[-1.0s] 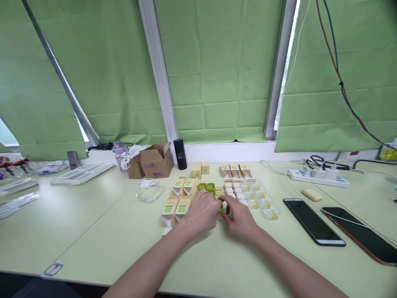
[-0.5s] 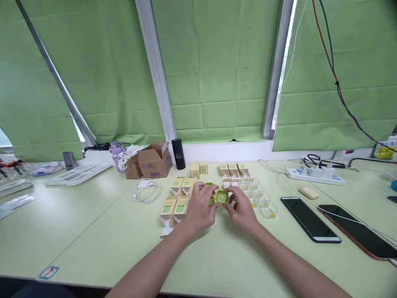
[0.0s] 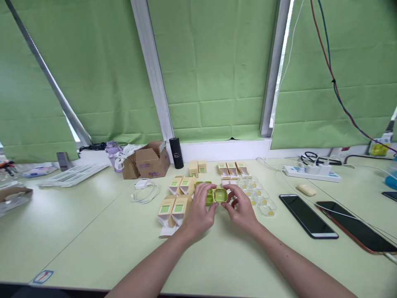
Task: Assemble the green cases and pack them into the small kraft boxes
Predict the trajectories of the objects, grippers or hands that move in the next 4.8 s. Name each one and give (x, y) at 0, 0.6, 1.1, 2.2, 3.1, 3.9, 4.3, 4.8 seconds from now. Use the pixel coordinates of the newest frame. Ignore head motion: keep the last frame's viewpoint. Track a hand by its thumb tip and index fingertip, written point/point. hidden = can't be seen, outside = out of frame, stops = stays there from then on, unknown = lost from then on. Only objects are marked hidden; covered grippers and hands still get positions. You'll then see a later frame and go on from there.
left hand: (215, 203)/(217, 189) (215, 201)/(217, 189) (217, 199)/(215, 188) (216, 192)/(214, 189) (214, 194)/(216, 193) (216, 196)/(216, 197) (218, 200)/(214, 189) (220, 204)/(224, 192)
right hand: (226, 203)/(223, 189) (224, 201)/(221, 188) (224, 200)/(224, 186) (226, 200)/(221, 189) (223, 199)/(222, 187) (224, 196)/(223, 187) stops

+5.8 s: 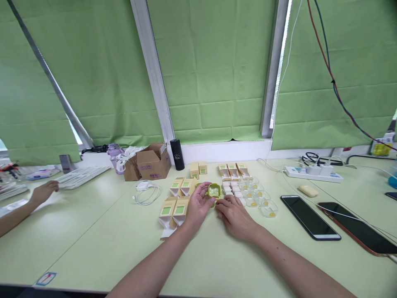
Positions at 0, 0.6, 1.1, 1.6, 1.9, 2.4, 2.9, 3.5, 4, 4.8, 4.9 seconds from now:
green case shell: (214, 190) (215, 191) (213, 190) (214, 191) (216, 193) (218, 194) (218, 194) (218, 194) (219, 197) stops
small cream plastic clip: hidden hidden hidden (222, 194) (226, 191) (230, 190) (228, 190) (228, 193) (224, 196) stops
left hand: (217, 197)/(211, 184) (217, 198)/(211, 185) (216, 196)/(208, 184) (216, 198)/(210, 186) (218, 200)/(213, 188) (220, 200)/(215, 188) (220, 200)/(215, 188) (220, 200)/(215, 189) (220, 204)/(219, 191) (221, 208)/(222, 194) (221, 208)/(222, 194)
right hand: (221, 213)/(215, 213) (222, 212)/(215, 212) (226, 205)/(217, 202) (229, 195)/(222, 194) (228, 190)/(226, 188) (232, 186)/(230, 191) (228, 191)/(229, 187) (226, 195)/(227, 191) (226, 197)/(221, 196) (227, 198)/(221, 199) (227, 198)/(222, 199)

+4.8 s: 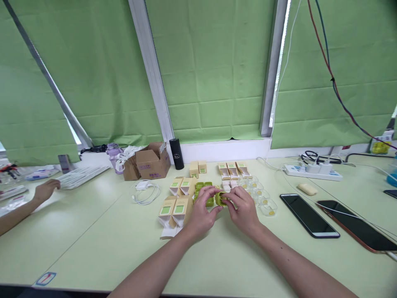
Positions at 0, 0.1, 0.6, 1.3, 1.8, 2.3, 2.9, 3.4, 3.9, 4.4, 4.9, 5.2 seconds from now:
left hand: (220, 207)/(222, 193) (220, 207)/(222, 193) (221, 208)/(223, 193) (220, 207)/(223, 193) (219, 203)/(219, 190) (220, 201)/(218, 188) (218, 195)/(217, 199) stops
right hand: (227, 197)/(221, 198) (226, 197)/(221, 198) (226, 198)/(222, 201) (226, 199)/(221, 200) (227, 203)/(221, 190) stops

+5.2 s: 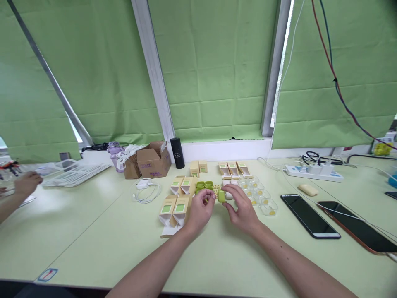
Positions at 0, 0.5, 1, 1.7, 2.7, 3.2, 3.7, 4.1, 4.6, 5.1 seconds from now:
left hand: (217, 195)/(215, 198) (217, 194)/(215, 198) (215, 191)/(212, 196) (218, 200)/(217, 187) stops

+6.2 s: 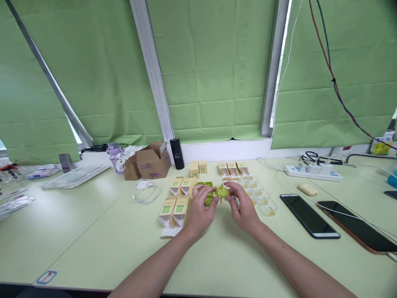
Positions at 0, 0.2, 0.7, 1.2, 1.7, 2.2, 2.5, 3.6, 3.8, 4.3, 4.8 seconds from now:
green case shell: (221, 191) (221, 192) (220, 194) (221, 194) (222, 195) (218, 194) (214, 190) stops
white plastic insert: hidden hidden hidden hidden hidden hidden (237, 193) (237, 192) (230, 189) stops
left hand: (218, 196)/(217, 189) (218, 195)/(218, 191) (215, 193)/(215, 195) (214, 193)/(217, 200) (219, 204)/(217, 185) (219, 202)/(219, 188) (217, 196)/(211, 183) (214, 194)/(209, 182) stops
right hand: (229, 196)/(225, 186) (229, 194)/(225, 186) (226, 200)/(222, 189) (224, 199)/(223, 188) (226, 195)/(223, 187) (232, 188)/(230, 184) (237, 195)/(233, 191) (231, 193)/(231, 190) (232, 189)/(229, 187) (233, 191)/(231, 186) (230, 195)/(230, 187)

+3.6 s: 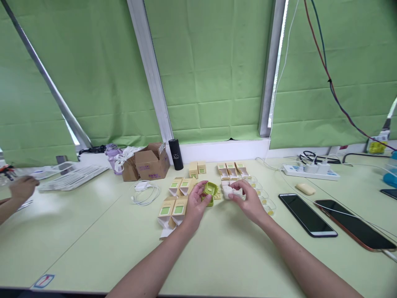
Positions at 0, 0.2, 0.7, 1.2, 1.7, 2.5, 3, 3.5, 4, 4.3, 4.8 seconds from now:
green case shell: (211, 189) (211, 189) (212, 190) (212, 190) (213, 191) (215, 194) stops
white plastic insert: (236, 192) (228, 190) (229, 190) (229, 192) (229, 192) (224, 193) stops
left hand: (213, 194)/(208, 182) (213, 193)/(208, 182) (213, 193)/(210, 182) (214, 193)/(210, 183) (214, 193)/(211, 186) (218, 194)/(215, 188) (220, 196)/(216, 190) (222, 197)/(217, 194) (222, 198)/(217, 195) (222, 201)/(214, 186) (220, 202)/(219, 187)
right hand: (230, 193)/(230, 190) (230, 190)/(228, 188) (231, 191)/(230, 186) (229, 195)/(229, 187) (227, 191)/(225, 188) (223, 193)/(222, 194) (221, 194)/(223, 200) (221, 195)/(221, 197) (221, 195)/(218, 193) (223, 193)/(220, 190) (222, 193)/(223, 193)

